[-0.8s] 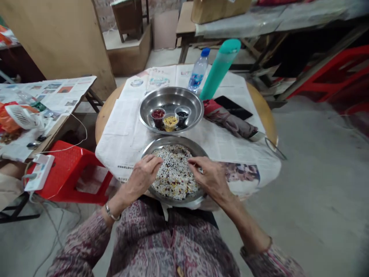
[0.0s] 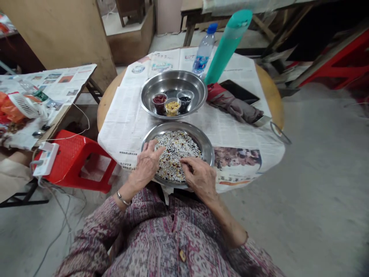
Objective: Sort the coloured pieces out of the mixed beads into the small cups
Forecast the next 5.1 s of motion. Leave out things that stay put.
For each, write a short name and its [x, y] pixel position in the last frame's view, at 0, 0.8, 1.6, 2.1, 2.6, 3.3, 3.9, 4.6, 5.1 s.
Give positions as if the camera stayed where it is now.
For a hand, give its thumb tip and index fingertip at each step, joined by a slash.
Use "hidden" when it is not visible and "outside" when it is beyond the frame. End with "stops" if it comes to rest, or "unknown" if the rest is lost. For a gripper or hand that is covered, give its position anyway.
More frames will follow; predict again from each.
left hand: [156, 154]/[165, 152] [167, 161]/[172, 162] [170, 156]/[173, 149] [171, 160]/[174, 153] [174, 162]/[175, 152] [176, 163]/[177, 155] [176, 165]/[178, 159] [172, 162]/[179, 159] [169, 163]/[177, 162]
right hand: [184, 163]/[179, 162] [191, 166]/[187, 165] [179, 161]/[175, 160] stops

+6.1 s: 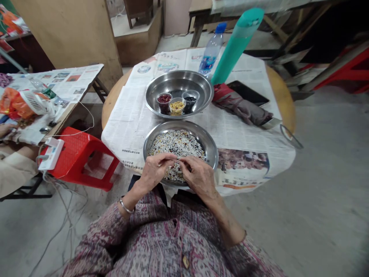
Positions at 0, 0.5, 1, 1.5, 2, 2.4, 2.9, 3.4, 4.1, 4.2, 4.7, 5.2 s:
left hand: [174, 161]/[177, 159] [172, 155]/[174, 155] [165, 156]/[171, 156] [162, 158]/[168, 157] [162, 158]/[168, 158] [162, 158]/[168, 158] [166, 160]/[171, 160] stops
right hand: [180, 161]/[177, 162] [181, 161]/[178, 160] [180, 162]/[178, 159] [171, 165]/[170, 166] [177, 159]/[173, 158] [172, 157]/[173, 160] [179, 159]/[176, 160] [178, 161]/[174, 162] [176, 160]/[176, 165] [177, 160]/[176, 164] [183, 161]/[180, 160] [181, 164]/[178, 165]

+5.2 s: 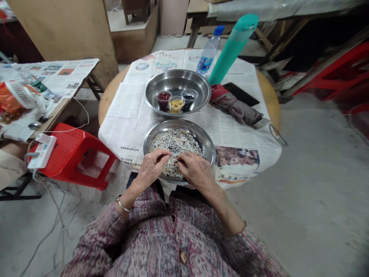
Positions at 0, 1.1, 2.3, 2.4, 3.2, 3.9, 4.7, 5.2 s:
left hand: [168, 156]/[173, 157] [169, 156]/[175, 157] [162, 144]/[169, 145] [163, 145]/[169, 145] [170, 152]/[176, 151] [163, 147]/[169, 146] [165, 149]/[169, 148] [164, 148]/[166, 146]

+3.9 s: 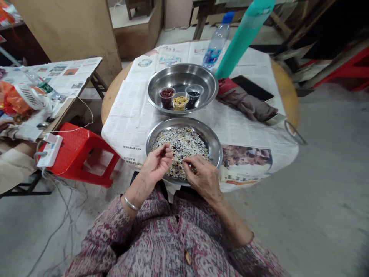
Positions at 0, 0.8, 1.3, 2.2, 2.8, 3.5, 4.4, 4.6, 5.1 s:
left hand: [166, 146]/[172, 146] [168, 148]/[172, 148] [167, 147]/[169, 145] [171, 145]/[171, 148] [171, 146]/[172, 147] [172, 147]/[173, 150] [172, 153]/[173, 147] [170, 150]/[174, 145] [173, 157]/[174, 145]

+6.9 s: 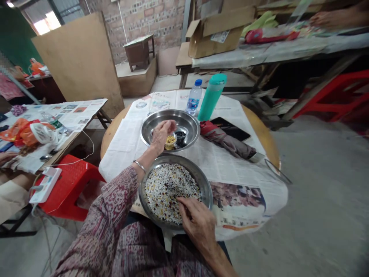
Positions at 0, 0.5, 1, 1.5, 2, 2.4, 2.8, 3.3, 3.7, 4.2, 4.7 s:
left hand: [170, 122]/[175, 123] [170, 121]/[179, 124] [162, 150]/[165, 150] [147, 185]/[149, 180] [146, 186]/[148, 182] [145, 186]/[148, 182] [160, 204]/[159, 199] [161, 185]/[164, 189] [162, 194]/[161, 195] [161, 192]/[162, 195] [163, 189]/[163, 192]
right hand: [182, 203]/[176, 200] [180, 201]/[175, 199] [180, 201]/[176, 199] [177, 204]/[174, 202] [162, 196]/[160, 196] [172, 197]/[169, 197] [176, 199]/[171, 199] [180, 202]/[176, 201] [173, 194]/[171, 196] [167, 187]/[164, 187] [168, 184]/[167, 186]

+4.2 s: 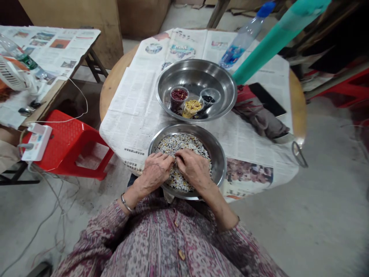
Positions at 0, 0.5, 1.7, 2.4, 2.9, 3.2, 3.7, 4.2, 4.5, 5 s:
left hand: [173, 162]/[172, 164] [175, 159]/[174, 162] [163, 138]/[167, 130] [160, 137]/[165, 132] stops
right hand: [178, 157]/[174, 157] [180, 155]/[177, 156] [175, 152]/[175, 155] [186, 154]/[181, 155] [182, 157]/[179, 157] [182, 156]/[178, 156] [183, 156]/[178, 155] [188, 153]/[183, 153] [187, 155]/[182, 153] [185, 155]/[180, 153]

